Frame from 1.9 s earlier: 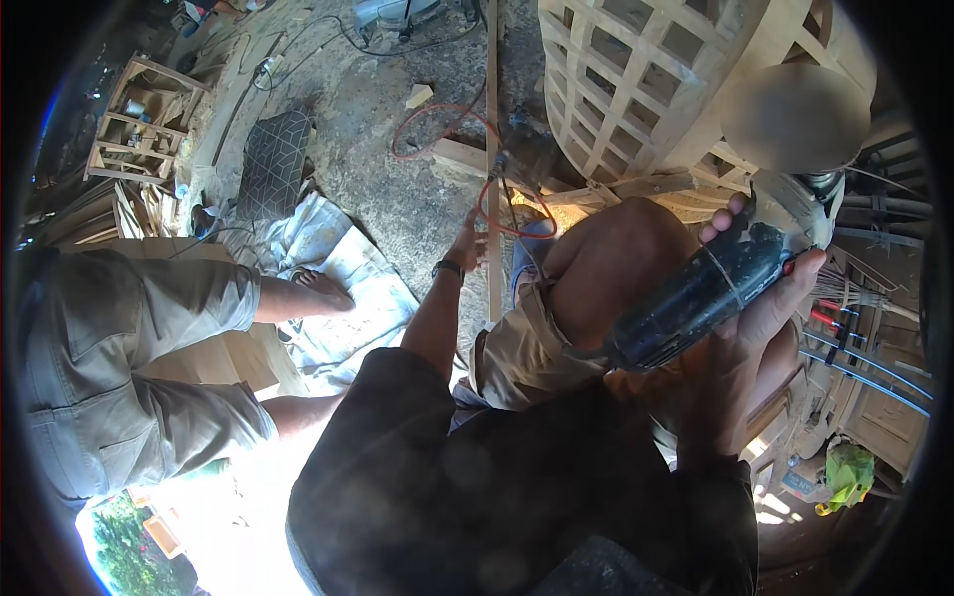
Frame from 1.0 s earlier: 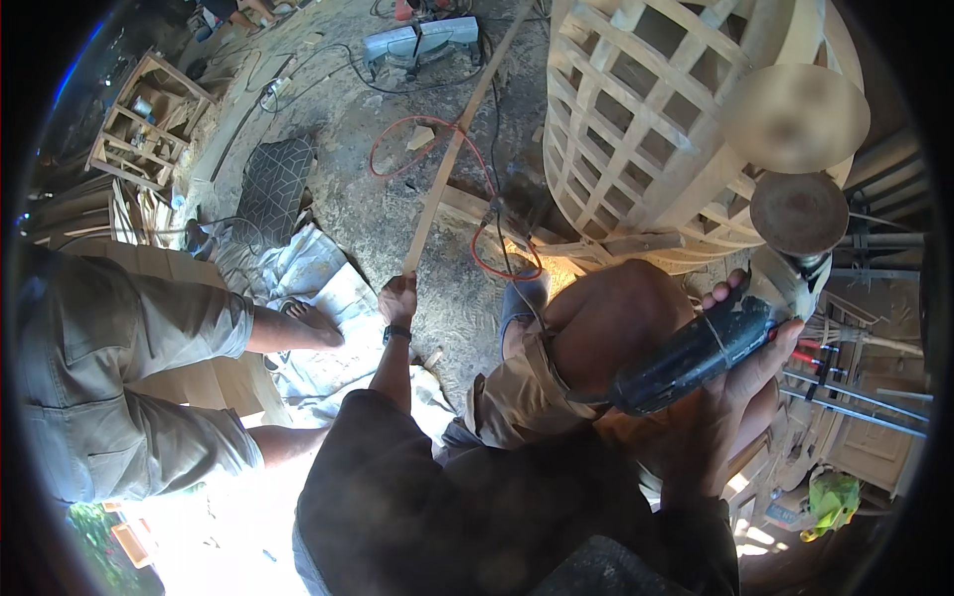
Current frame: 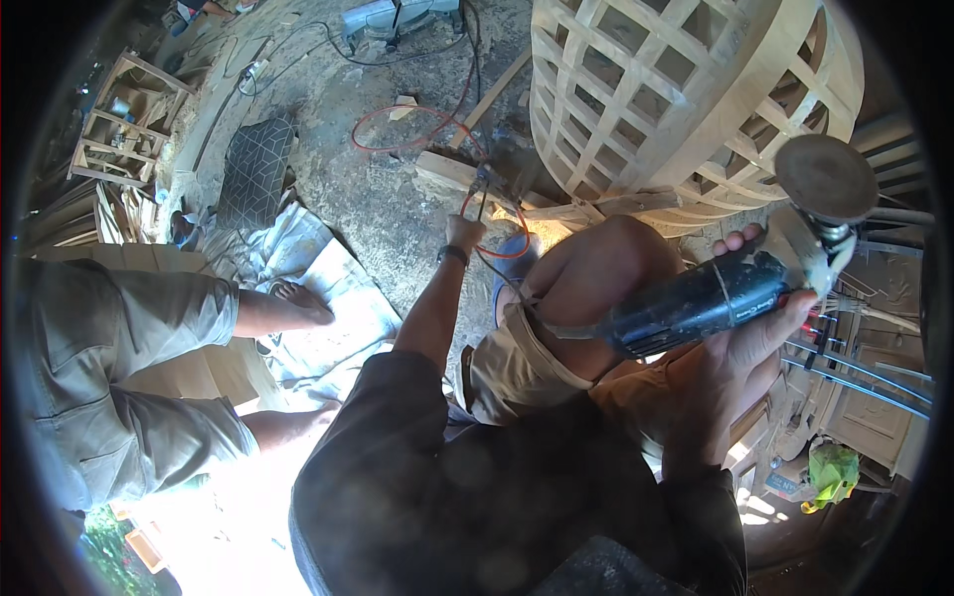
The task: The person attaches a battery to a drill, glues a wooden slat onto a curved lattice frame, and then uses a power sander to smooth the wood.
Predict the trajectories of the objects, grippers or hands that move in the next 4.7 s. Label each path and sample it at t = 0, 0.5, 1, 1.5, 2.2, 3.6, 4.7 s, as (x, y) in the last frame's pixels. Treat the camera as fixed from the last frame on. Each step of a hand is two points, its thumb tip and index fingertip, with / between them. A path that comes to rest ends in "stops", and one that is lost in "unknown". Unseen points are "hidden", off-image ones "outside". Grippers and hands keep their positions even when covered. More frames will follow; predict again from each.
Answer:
angle grinder with sanding disc: (745, 283) (741, 281) (812, 288) (827, 325) (788, 299) (762, 229) (760, 249)
black grinder power cord: (486, 259) (481, 245) (485, 261) (479, 192) (691, 329) hidden hidden
left hand: (498, 235)/(478, 215) (435, 208)/(444, 210) (421, 169)/(425, 177) (392, 87)/(401, 91) (714, 264)/(705, 238) (757, 258)/(739, 242) (752, 270)/(738, 248)
right hand: (813, 307)/(770, 226) (800, 304)/(763, 232) (865, 326)/(844, 255) (866, 370)/(862, 302) (801, 284)/(821, 303) (728, 227)/(782, 248) (726, 251)/(775, 271)

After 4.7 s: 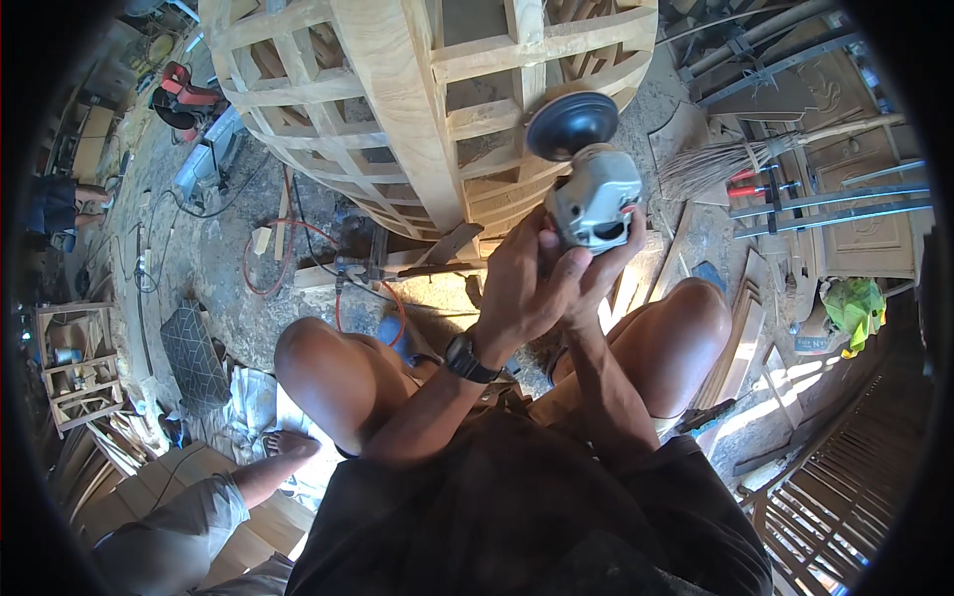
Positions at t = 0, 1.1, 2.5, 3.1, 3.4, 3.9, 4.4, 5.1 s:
angle grinder with sanding disc: (590, 201) (558, 191) (595, 157) (590, 131) (613, 156) (578, 164) (570, 169) (567, 197)
left hand: (584, 247)/(562, 217) (565, 244)/(542, 208) (592, 215)/(564, 189) (599, 202)/(565, 164) (606, 212)/(579, 180) (577, 226)/(550, 189) (570, 226)/(548, 199) (568, 246)/(539, 205)
right hand: (546, 237)/(630, 204) (513, 231)/(604, 189) (539, 195)/(644, 150) (541, 177)/(659, 135) (558, 187)/(666, 153) (522, 207)/(631, 170) (516, 213)/(617, 172) (526, 234)/(609, 195)

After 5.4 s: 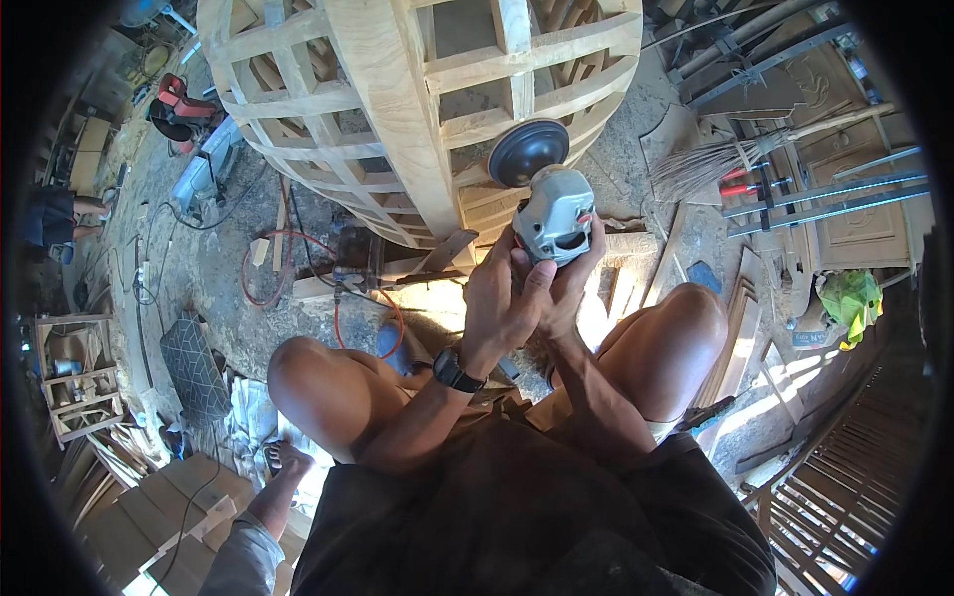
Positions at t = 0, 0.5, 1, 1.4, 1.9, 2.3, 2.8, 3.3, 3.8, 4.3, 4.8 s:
angle grinder with sanding disc: (553, 213) (555, 203) (560, 172) (573, 155) (559, 100) (582, 182) (557, 188) (564, 194) (574, 221) (556, 218) (546, 223)
left hand: (556, 262)/(528, 221) (552, 255)/(527, 215) (562, 229)/(534, 190) (568, 208)/(542, 184) (555, 179)/(531, 155) (582, 240)/(555, 199) (566, 243)/(533, 199) (564, 246)/(537, 200) (574, 270)/(548, 225) (561, 266)/(533, 227) (555, 273)/(528, 226)
right hand: (516, 253)/(588, 211) (511, 246)/(587, 202) (510, 217)/(614, 170) (519, 198)/(624, 153) (499, 165)/(629, 99) (536, 218)/(628, 183) (502, 232)/(604, 186) (506, 233)/(608, 192) (532, 253)/(608, 220) (514, 255)/(594, 219) (508, 264)/(579, 219)

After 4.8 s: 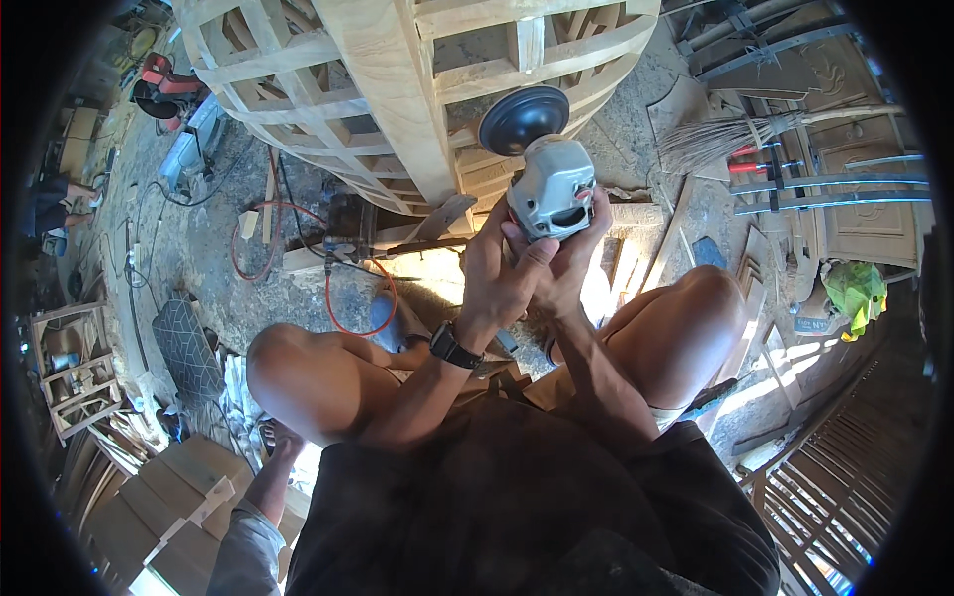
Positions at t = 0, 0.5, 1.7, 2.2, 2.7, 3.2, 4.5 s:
angle grinder with sanding disc: (550, 188) (549, 187) (535, 200) (553, 208) (538, 210) (592, 221) (576, 207)
left hand: (560, 243)/(531, 191) (558, 237)/(528, 186) (548, 244)/(527, 201) (559, 252)/(535, 208) (549, 252)/(528, 211) (556, 257)/(552, 233) (577, 268)/(562, 232)
right hand: (508, 232)/(586, 185) (507, 225)/(587, 180) (495, 233)/(568, 194) (512, 236)/(582, 208) (498, 240)/(566, 206) (577, 230)/(623, 209) (570, 234)/(601, 191)

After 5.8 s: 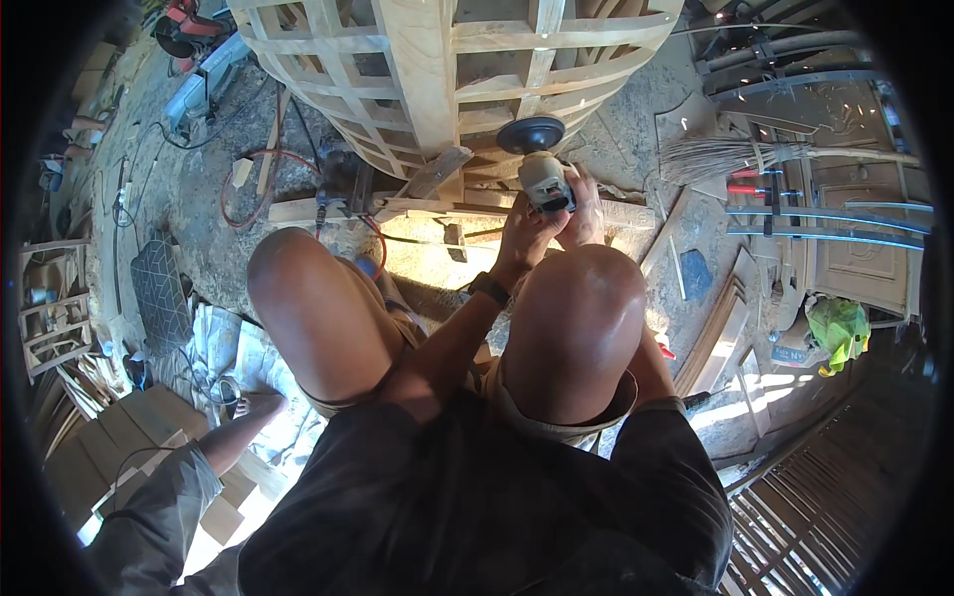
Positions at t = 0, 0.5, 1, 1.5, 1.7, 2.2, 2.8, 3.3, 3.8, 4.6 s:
angle grinder with sanding disc: (543, 179) (548, 177) (539, 176) (550, 175) (536, 172) (540, 182) (552, 178) (543, 168) (536, 176) (795, 228)
left hand: (567, 211)/(549, 186) (567, 213)/(553, 187) (558, 210)/(543, 181) (561, 208)/(546, 179) (557, 207)/(541, 176) (559, 218)/(547, 189) (565, 212)/(550, 183) (565, 205)/(550, 180) (557, 207)/(545, 180) (616, 267)/(611, 179)
right hand: (541, 205)/(570, 170) (543, 204)/(576, 170) (537, 201)/(566, 166) (533, 205)/(570, 166) (532, 200)/(559, 162) (540, 205)/(566, 173) (536, 205)/(566, 168) (527, 212)/(568, 158) (526, 211)/(561, 164) (852, 189)/(861, 170)

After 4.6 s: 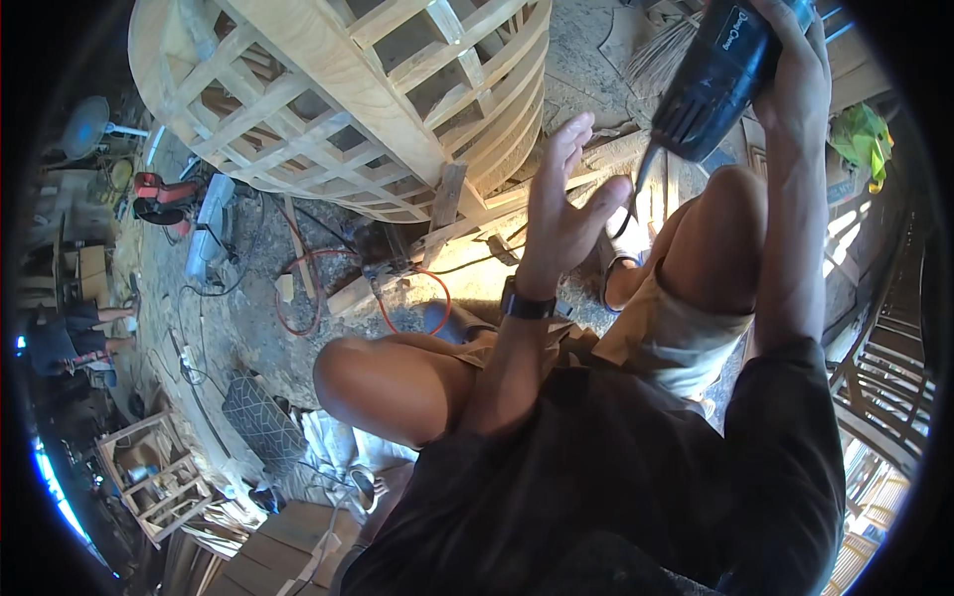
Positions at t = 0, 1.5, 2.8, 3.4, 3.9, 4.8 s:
angle grinder with sanding disc: (733, 60) (476, 208) (471, 202) (475, 213) stops
left hand: (621, 186)/(578, 122) (451, 283)/(417, 250) stops
right hand: outside (494, 190)/(513, 171) (485, 183)/(513, 164) (491, 192)/(511, 181) stops

